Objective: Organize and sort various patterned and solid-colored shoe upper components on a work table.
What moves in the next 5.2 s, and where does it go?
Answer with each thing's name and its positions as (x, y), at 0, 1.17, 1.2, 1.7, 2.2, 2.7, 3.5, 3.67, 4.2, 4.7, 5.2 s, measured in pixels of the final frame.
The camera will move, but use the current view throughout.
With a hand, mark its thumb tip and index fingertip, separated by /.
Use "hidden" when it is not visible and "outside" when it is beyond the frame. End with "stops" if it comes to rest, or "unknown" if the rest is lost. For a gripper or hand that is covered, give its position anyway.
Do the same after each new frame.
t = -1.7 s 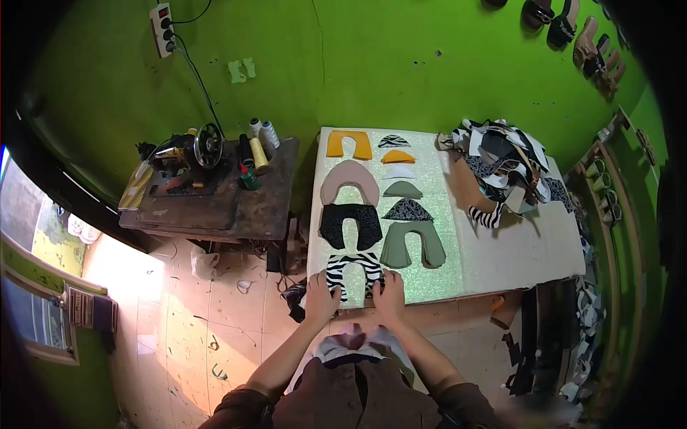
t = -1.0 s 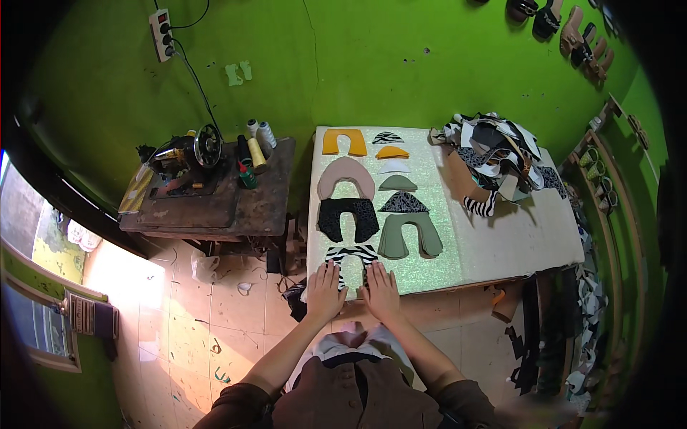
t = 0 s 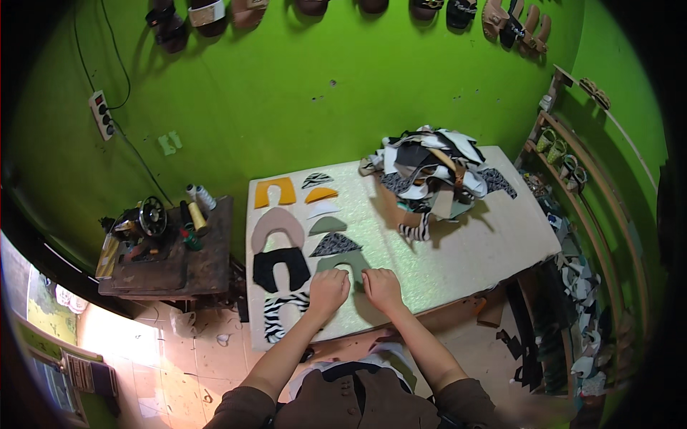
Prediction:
black leather toe cap piece: hidden (427, 205) (426, 205) (424, 203) (424, 191) (426, 196) (430, 203) (430, 204) (425, 216) (407, 228) (372, 263)
left hand: (348, 278)/(346, 277) (415, 215)/(412, 210) (415, 215)/(412, 211) (416, 205)/(413, 202) (403, 195)/(396, 183) (406, 205)/(396, 198) (402, 215)/(399, 212) (403, 215)/(401, 213) (404, 223)/(402, 221) (398, 234)/(393, 224) (346, 268)/(339, 261)
right hand: (365, 275)/(367, 275) (426, 214)/(425, 206) (425, 215)/(425, 206) (423, 208)/(423, 201) (425, 199)/(426, 192) (429, 190)/(425, 186) (435, 195)/(432, 188) (433, 197)/(431, 189) (424, 237)/(417, 203) (407, 241)/(396, 212) (376, 276)/(369, 251)

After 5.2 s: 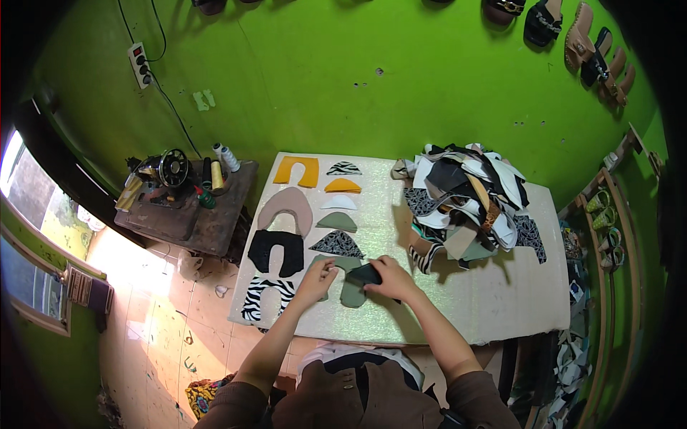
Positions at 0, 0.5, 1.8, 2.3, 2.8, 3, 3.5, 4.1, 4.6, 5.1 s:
black leather toe cap piece: (365, 276) (387, 263) (394, 271) (394, 271) (394, 271) (394, 271) (385, 266) (335, 276) (327, 273) (333, 273)
green U-shaped shoe uppers: (341, 268) (335, 271) (336, 283) (329, 304) stops
left hand: (338, 271)/(336, 261) (318, 276)/(315, 259) (331, 292)/(326, 276) (327, 310)/(323, 292) (331, 310)/(329, 289) (345, 296)/(345, 276) (375, 278)/(368, 255) (317, 282)/(314, 266) (318, 285)/(318, 263) (326, 287)/(327, 255)
right hand: (366, 289)/(370, 261) (384, 270)/(397, 253) (348, 291)/(354, 273) (344, 310)/(351, 291) (337, 310)/(344, 293) (366, 291)/(377, 273) (386, 279)/(393, 259) (344, 289)/(340, 267) (335, 286)/(332, 260) (340, 290)/(342, 263)

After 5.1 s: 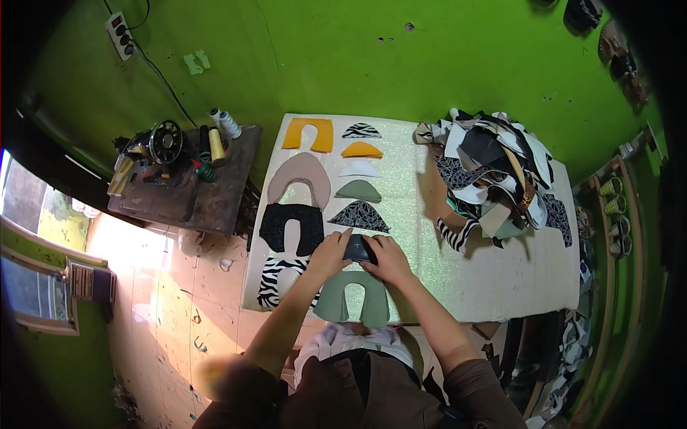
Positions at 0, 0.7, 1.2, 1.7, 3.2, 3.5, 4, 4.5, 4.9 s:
left hand: (348, 263)/(350, 228) (344, 263)/(353, 232) (339, 260)/(343, 238) (353, 289)/(354, 269) (405, 270)/(404, 264) (465, 231)/(465, 223) (475, 207)/(477, 192) (464, 206)/(465, 191) (478, 197)/(480, 183)
right hand: (365, 265)/(366, 236) (365, 265)/(371, 240) (376, 265)/(381, 246) (365, 289)/(369, 270) (411, 265)/(409, 256) (475, 226)/(474, 216) (492, 208)/(493, 192) (498, 206)/(500, 191) (505, 189)/(507, 178)

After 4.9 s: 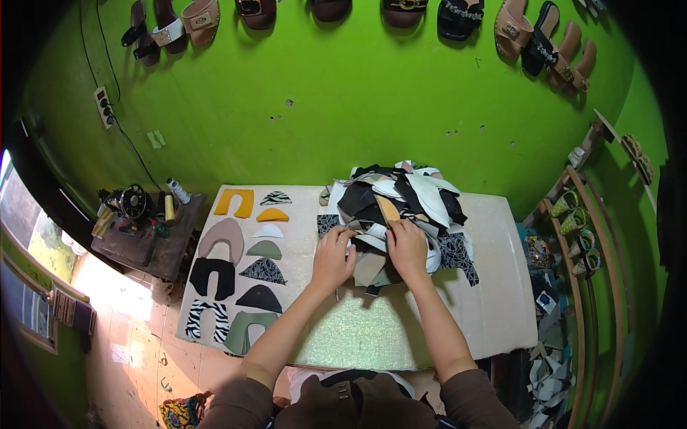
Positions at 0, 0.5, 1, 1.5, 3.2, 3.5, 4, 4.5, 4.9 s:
yellow toe cap piece: (389, 211) (366, 231) (309, 253) (267, 252) (272, 214) stops
left hand: (352, 247)/(352, 233) (358, 245)/(357, 241) (296, 253)/(300, 248) (263, 253)/(266, 249) (272, 242)/(273, 231) (275, 271)/(277, 262) (305, 286)/(306, 281) (346, 288)/(344, 276) (346, 283)/(341, 267)
right hand: (389, 236)/(392, 224) (365, 252)/(370, 239) (315, 264)/(298, 245) (281, 254)/(277, 245) (279, 241)/(277, 226) (279, 271)/(277, 256) (307, 293)/(307, 275) (352, 295)/(349, 273) (358, 290)/(354, 275)

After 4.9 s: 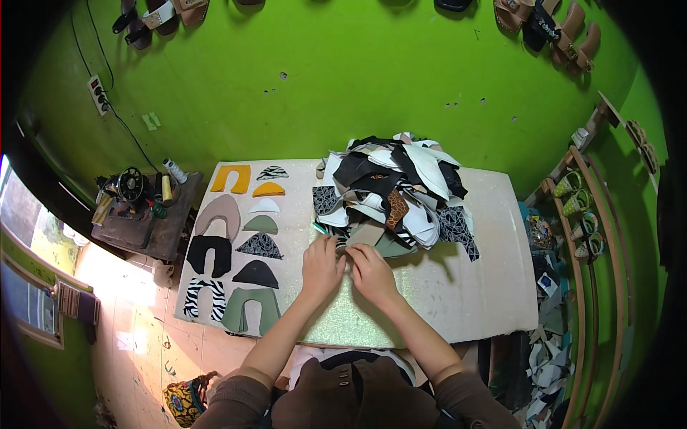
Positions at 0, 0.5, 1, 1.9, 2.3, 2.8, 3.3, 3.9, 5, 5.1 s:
zebra-striped U-shaped shoe upper: (341, 248) (341, 237) (337, 234) (340, 240) (312, 243) (244, 268) (214, 290) (208, 293) (207, 289) (204, 294)
left hand: (343, 257)/(338, 240) (336, 251)/(336, 239) (332, 233)/(332, 224) (305, 217)/(315, 213) (285, 237)/(296, 234) (233, 272)/(233, 265) (206, 293)/(208, 286) (203, 294)/(202, 288) (215, 295)/(213, 280) (217, 287)/(215, 274)
right hand: (355, 264)/(351, 249) (349, 253)/(345, 242) (345, 236)/(342, 223) (340, 253)/(332, 227) (318, 249)/(304, 237) (260, 272)/(256, 265) (233, 295)/(236, 279) (235, 299)/(237, 279) (220, 301)/(225, 284) (220, 294)/(224, 283)

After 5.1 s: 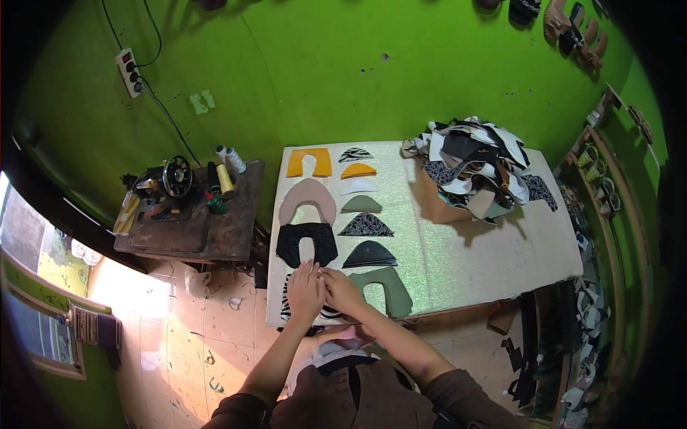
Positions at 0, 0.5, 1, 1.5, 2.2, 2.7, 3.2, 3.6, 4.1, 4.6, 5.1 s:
bunch of olive and beige pieces: (485, 205) (485, 205) (485, 205) (478, 206) (476, 197) (498, 191) (482, 215) (462, 249) (470, 254) (478, 236) (480, 237)
left hand: (321, 280)/(316, 265) (408, 246)/(406, 242) (464, 224)/(459, 220) (473, 206)/(469, 202) (464, 204)/(462, 195) (474, 192)/(470, 169) (460, 222)/(460, 209) (443, 259)/(445, 246) (455, 251)/(459, 243) (458, 243)/(451, 226) (463, 225)/(458, 223)
right hand: (321, 288)/(320, 275) (403, 249)/(401, 246) (467, 226)/(465, 221) (478, 204)/(482, 196) (483, 196)/(486, 194) (510, 169)/(511, 172) (495, 197)/(492, 208) (471, 252)/(466, 247) (472, 249)/(469, 243) (494, 221)/(486, 214) (493, 225)/(483, 217)

